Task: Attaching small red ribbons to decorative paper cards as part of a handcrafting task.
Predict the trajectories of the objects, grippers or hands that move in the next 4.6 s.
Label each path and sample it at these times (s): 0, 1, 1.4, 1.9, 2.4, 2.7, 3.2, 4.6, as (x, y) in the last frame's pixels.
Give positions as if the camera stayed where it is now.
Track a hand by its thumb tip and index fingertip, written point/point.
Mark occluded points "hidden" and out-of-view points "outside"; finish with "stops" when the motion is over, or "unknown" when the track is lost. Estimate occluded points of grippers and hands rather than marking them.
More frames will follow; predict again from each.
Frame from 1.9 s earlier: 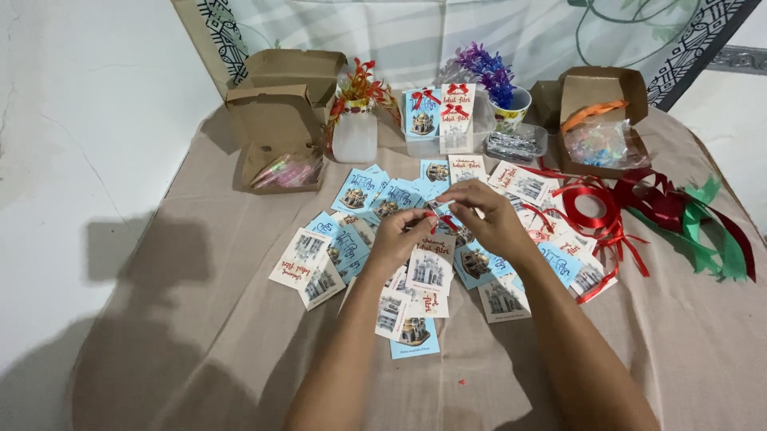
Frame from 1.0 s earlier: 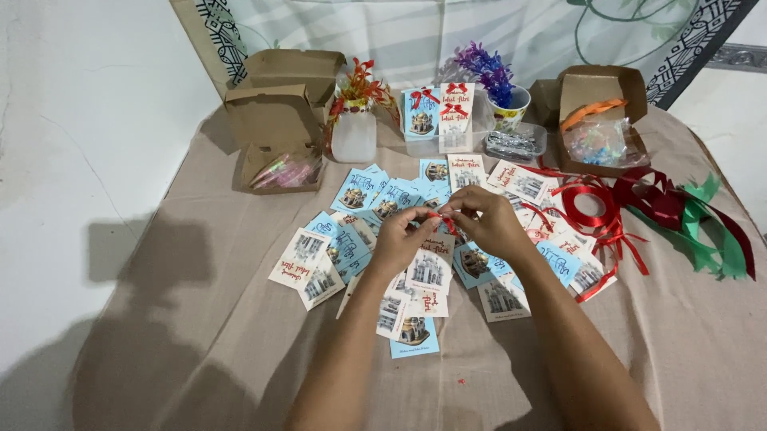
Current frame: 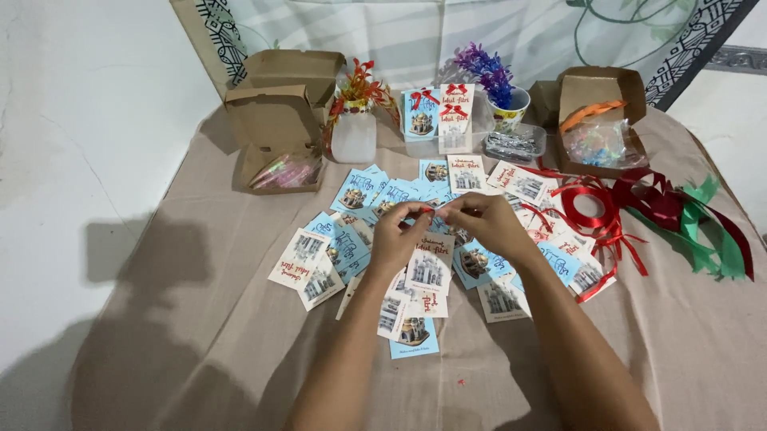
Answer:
left hand: (429, 215)/(432, 209) (437, 220)/(440, 220) (437, 219)/(438, 219) (439, 223)/(443, 215) (440, 227)/(443, 218) (433, 221)/(433, 219) (427, 217)/(428, 223) (434, 215)/(433, 212)
right hand: (442, 215)/(439, 213) (440, 219)/(438, 210) (445, 218)/(434, 205) (452, 220)/(447, 227) (445, 232)/(442, 228) (442, 222)/(435, 217) (434, 216)/(432, 209) (440, 216)/(441, 207)

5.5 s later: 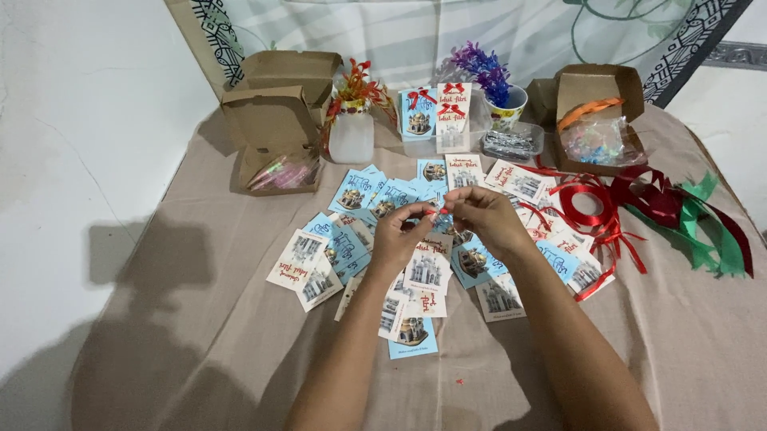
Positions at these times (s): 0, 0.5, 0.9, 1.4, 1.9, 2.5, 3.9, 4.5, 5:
left hand: (433, 217)/(436, 209) (432, 216)/(433, 207) (431, 213)/(432, 205) (437, 216)/(437, 210) (437, 215)/(436, 211) (436, 212)/(436, 210) (435, 213)/(433, 207) (435, 213)/(434, 207) (423, 201)/(423, 205)
right hand: (450, 205)/(447, 199) (445, 219)/(440, 201) (450, 209)/(440, 216) (445, 210)/(442, 215) (443, 216)/(443, 209) (442, 211)/(436, 210) (444, 208)/(434, 199) (445, 218)/(438, 213) (434, 223)/(441, 203)

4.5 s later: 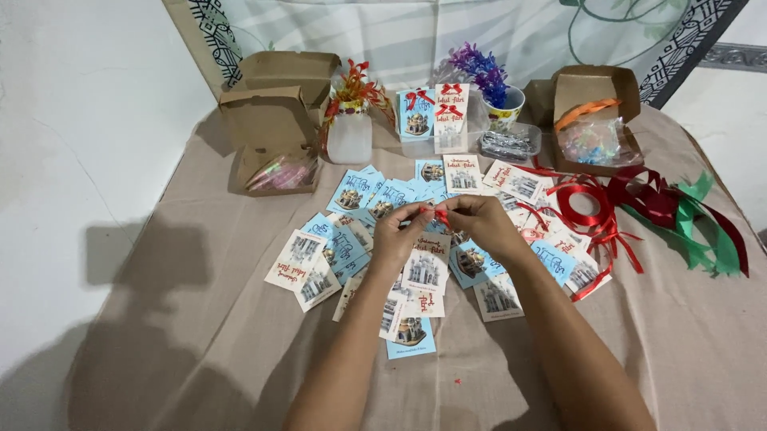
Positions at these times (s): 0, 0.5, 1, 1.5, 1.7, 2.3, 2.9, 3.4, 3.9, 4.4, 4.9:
left hand: (434, 213)/(432, 207) (421, 201)/(421, 205) (427, 203)/(425, 205) (420, 202)/(420, 203) (425, 206)/(425, 203) (427, 210)/(427, 209) (436, 217)/(433, 211) (433, 217)/(431, 209) stops
right hand: (443, 218)/(436, 213) (432, 223)/(439, 203) (429, 219)/(431, 224) (443, 216)/(441, 215) (438, 219)/(438, 202) (447, 198)/(439, 201) (444, 205)/(439, 207) (437, 213)/(433, 202) (437, 212)/(434, 202) (439, 213)/(435, 205) (440, 218)/(436, 211)

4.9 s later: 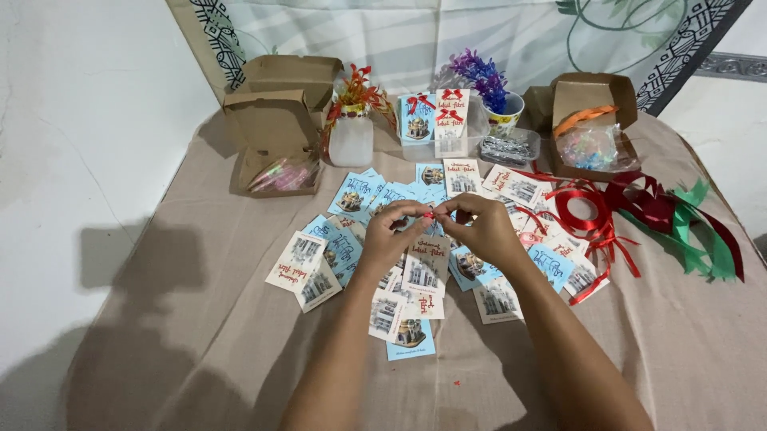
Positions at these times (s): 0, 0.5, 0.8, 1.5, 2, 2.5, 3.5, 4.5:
left hand: (429, 218)/(427, 210) (423, 215)/(428, 220) (420, 217)/(429, 221) (430, 219)/(428, 218) (434, 220)/(433, 223) (439, 224)/(437, 227) stops
right hand: (440, 220)/(437, 213) (433, 223)/(431, 215) (429, 223)/(424, 217) (453, 209)/(441, 198) (441, 214)/(438, 210) (444, 218)/(439, 215) (447, 216)/(440, 222) (442, 217)/(437, 223)

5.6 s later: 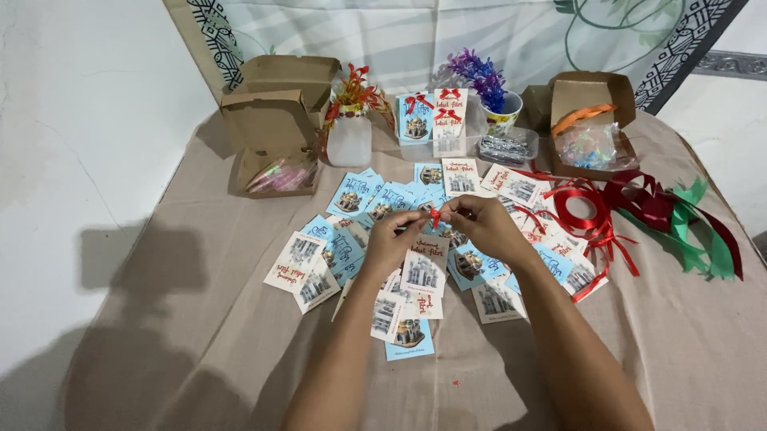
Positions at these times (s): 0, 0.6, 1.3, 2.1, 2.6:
small red ribbon bow: (434, 215) (432, 213) (435, 213) (467, 185) (466, 186)
left hand: (421, 219)/(423, 210) (425, 218)/(428, 209) (412, 206)/(420, 211) (436, 237)/(428, 220) (460, 269)/(456, 236)
right hand: (447, 220)/(441, 219) (445, 216)/(439, 215) (446, 216)/(440, 216) (474, 189)/(471, 187) (473, 187)/(470, 188)

